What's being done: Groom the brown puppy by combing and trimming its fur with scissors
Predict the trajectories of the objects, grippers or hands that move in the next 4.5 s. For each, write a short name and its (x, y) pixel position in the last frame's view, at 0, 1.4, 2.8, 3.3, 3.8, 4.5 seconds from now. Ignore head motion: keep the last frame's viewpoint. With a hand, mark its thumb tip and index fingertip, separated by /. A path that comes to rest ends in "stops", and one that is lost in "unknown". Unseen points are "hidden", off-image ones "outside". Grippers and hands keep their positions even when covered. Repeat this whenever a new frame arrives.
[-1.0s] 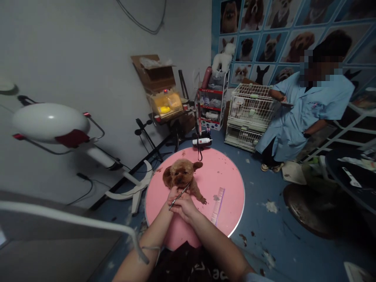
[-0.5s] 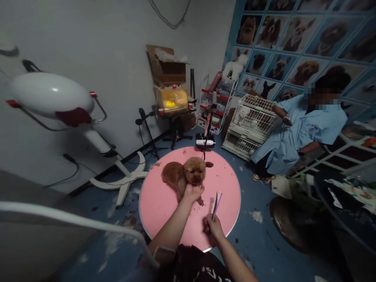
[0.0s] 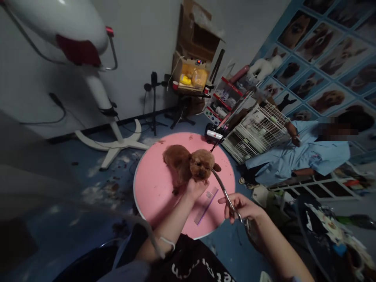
metal grooming scissors: (227, 198) (220, 185) (202, 210) (192, 222) (198, 204) (220, 188)
purple grooming comb: (206, 206) (206, 206) (209, 198) (193, 186) (211, 190) (221, 179)
right hand: (234, 220)/(217, 204) (227, 198)/(214, 190) (203, 213)/(203, 218) (203, 205)/(198, 203) (203, 196)/(203, 198) (212, 177)/(210, 180)

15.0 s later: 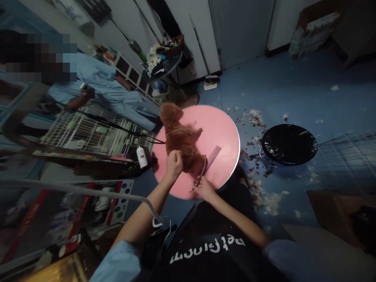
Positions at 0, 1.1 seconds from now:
metal grooming scissors: (200, 175) (190, 174)

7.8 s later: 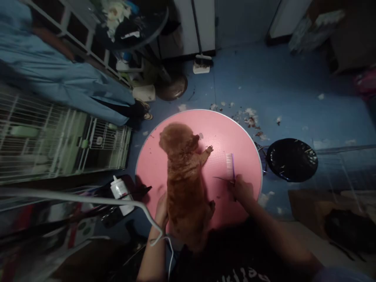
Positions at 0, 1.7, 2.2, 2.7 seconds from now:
metal grooming scissors: (227, 181) (236, 134) (302, 238) outside
purple grooming comb: (231, 171) (227, 142) (319, 237) outside
left hand: (174, 191)/(175, 197) (245, 161)/(236, 163) unknown
right hand: (231, 183)/(236, 181) (240, 136)/(243, 134) (315, 234)/(303, 223) outside

